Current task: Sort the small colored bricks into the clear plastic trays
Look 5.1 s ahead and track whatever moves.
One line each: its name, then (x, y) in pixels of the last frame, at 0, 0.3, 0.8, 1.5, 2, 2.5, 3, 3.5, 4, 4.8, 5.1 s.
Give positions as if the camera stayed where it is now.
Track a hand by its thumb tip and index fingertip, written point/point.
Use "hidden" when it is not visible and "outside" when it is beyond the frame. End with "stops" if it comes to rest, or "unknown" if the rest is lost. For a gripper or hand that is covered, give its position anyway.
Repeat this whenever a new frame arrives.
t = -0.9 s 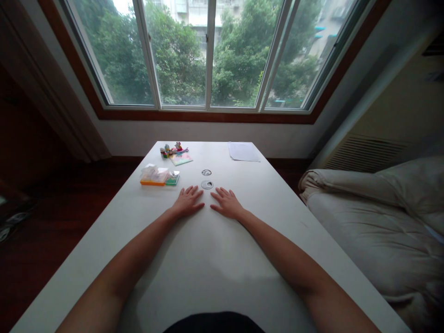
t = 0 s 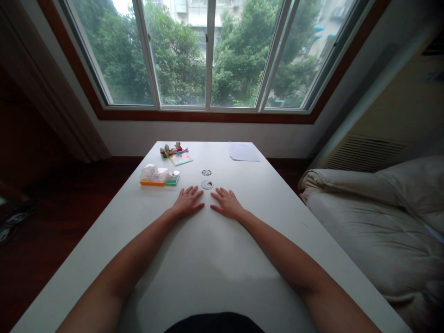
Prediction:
orange hinged plastic box: (153, 182) (153, 182) (153, 182) (155, 181) (175, 182) (196, 185) (202, 185) stops
clear box of colored bricks: (172, 179) (172, 179) (172, 179) (172, 179) (189, 181) (216, 180) (244, 174) stops
small clear hinged box: (149, 170) (149, 170) (149, 170) (148, 170) (168, 171) (192, 173) (200, 173) (194, 173) (185, 177) stops
clear hinged plastic box: (146, 176) (146, 176) (146, 176) (146, 174) (166, 175) (190, 178) (197, 176) (191, 175) (182, 178) (179, 174) (179, 174)
clear hinged plastic box: (161, 175) (161, 175) (161, 175) (161, 174) (179, 176) (205, 180) (212, 182) (226, 181) (230, 183) stops
left hand: (204, 205)/(203, 192) (198, 196)/(199, 190) (135, 179)/(132, 175) (152, 175)/(139, 173) (170, 175)/(162, 173) (193, 180)/(187, 176) (199, 179)/(194, 175) (185, 176)/(184, 172) (174, 177)/(176, 172) (190, 184)/(188, 173) (186, 179)/(182, 171)

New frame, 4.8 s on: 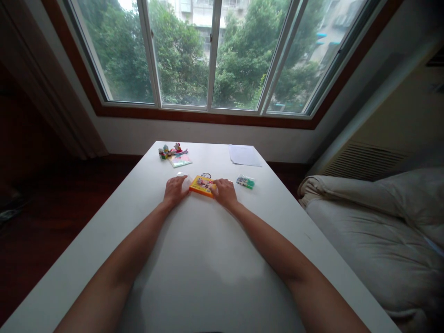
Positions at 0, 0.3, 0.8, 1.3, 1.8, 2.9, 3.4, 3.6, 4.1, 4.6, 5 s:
small clear hinged box: (184, 182) (182, 180) (199, 183) (201, 188) (199, 188) (216, 187) (223, 187) stops
left hand: (189, 189)/(187, 177) (185, 184)/(181, 174) (198, 188)/(193, 180) (196, 186)/(199, 185) (201, 189)/(197, 185) (200, 199)/(204, 184) (196, 198)/(197, 189) (195, 198)/(195, 188) (191, 184)/(190, 183) (182, 180)/(181, 176) (180, 183)/(178, 176)
right hand: (212, 188)/(213, 185) (209, 187)/(208, 185) (212, 183)/(209, 184) (207, 188)/(205, 185) (204, 192)/(201, 185) (222, 180)/(220, 181) (232, 180)/(231, 181) (231, 180)/(231, 180) (221, 184)/(219, 183) (202, 202)/(201, 200) (205, 196)/(200, 194)

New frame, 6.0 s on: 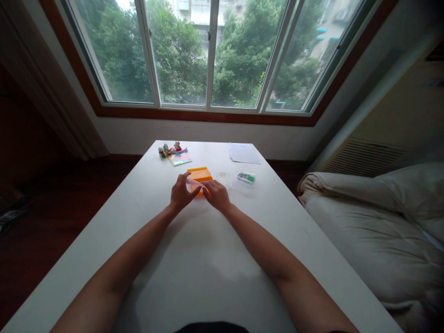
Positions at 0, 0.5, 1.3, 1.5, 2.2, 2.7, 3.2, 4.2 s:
clear hinged plastic box: (194, 184) (195, 184) (205, 185) (190, 180) (180, 181) (181, 183) (182, 178) (183, 177)
left hand: (199, 187)/(191, 174) (200, 187)/(191, 175) (196, 190)/(200, 180) (184, 182)/(185, 174) (177, 184)/(178, 177) (179, 181)/(179, 178) (192, 191)/(194, 187) (194, 192)/(194, 192)
right hand: (204, 188)/(202, 183) (204, 188)/(202, 181) (218, 178)/(218, 176) (214, 181)/(213, 181) (204, 195)/(199, 192) (204, 194)/(199, 193) (201, 193)/(196, 191) (220, 186)/(218, 186)

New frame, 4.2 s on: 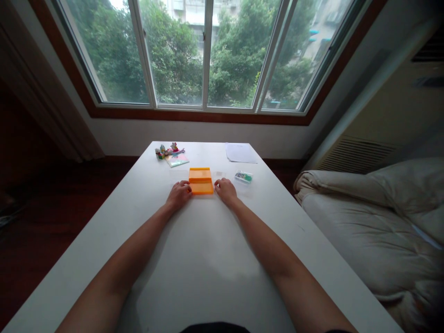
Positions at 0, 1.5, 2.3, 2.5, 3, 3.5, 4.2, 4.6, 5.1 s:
clear hinged plastic box: (242, 187) (242, 187) (242, 187) (242, 187) (242, 187) (242, 187) (241, 186) (240, 180) (206, 189)
left hand: (191, 193)/(191, 193) (186, 191)/(189, 190) (186, 191)/(189, 191) (186, 191)/(190, 191) (188, 190)/(191, 190) (187, 191)/(190, 191) (187, 187)/(190, 184) (192, 189)/(196, 185) (208, 196)/(203, 177)
right hand: (217, 186)/(215, 186) (213, 191)/(210, 192) (213, 191)/(210, 192) (214, 191)/(210, 190) (220, 192)/(215, 188) (218, 191)/(215, 190) (239, 184)/(241, 181) (239, 183)/(244, 179) (209, 196)/(208, 188)

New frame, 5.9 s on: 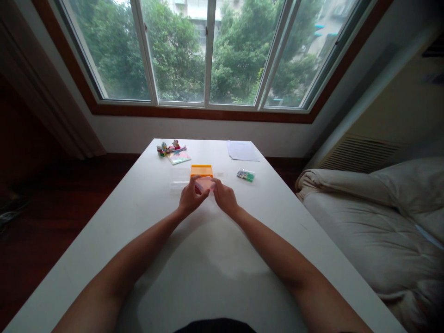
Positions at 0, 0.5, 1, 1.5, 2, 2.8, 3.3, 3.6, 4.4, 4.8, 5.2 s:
clear box of colored bricks: (246, 175) (246, 175) (246, 175) (246, 175) (246, 175) (246, 175) (249, 175) (255, 176) (259, 179) (264, 172) (242, 178)
clear hinged plastic box: (205, 185) (214, 186) (215, 183) (239, 179) (241, 181) stops
right hand: (215, 187)/(212, 181) (225, 177)/(221, 180) (221, 181)/(220, 182) (244, 174)/(243, 175) (249, 177)/(251, 177) (245, 183)/(244, 178) (255, 179)/(252, 175) (259, 180)/(258, 178) (258, 183)/(264, 180) (262, 176)/(268, 175) (249, 178)/(244, 174)

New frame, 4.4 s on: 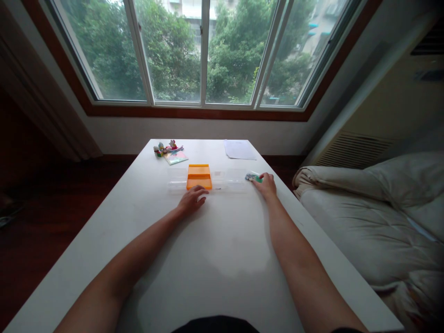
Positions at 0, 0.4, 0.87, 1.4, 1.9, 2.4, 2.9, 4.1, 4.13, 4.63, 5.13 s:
clear box of colored bricks: (254, 178) (259, 170) (236, 177) (229, 182) (219, 183) (217, 182) (220, 178) (204, 189) stops
clear hinged plastic box: (237, 182) (237, 182) (237, 182) (234, 187) hidden hidden hidden (228, 179) stops
left hand: (204, 198)/(209, 195) (193, 188)/(195, 184) (190, 188)/(190, 183) (189, 189)/(190, 187) (186, 186)/(187, 185) (186, 186)/(184, 186) (187, 183)/(186, 180) (206, 194)/(201, 180) (205, 194)/(201, 180) (203, 197)/(202, 181) (201, 194)/(201, 180)
right hand: (254, 182)/(260, 178) (258, 174)/(264, 173) (245, 176)/(240, 173) (231, 183)/(229, 180) (222, 186)/(221, 180) (218, 185)/(217, 179) (220, 183)/(222, 177) (214, 187)/(212, 184) (215, 186)/(212, 184) (217, 182)/(215, 185) (217, 182)/(214, 187)

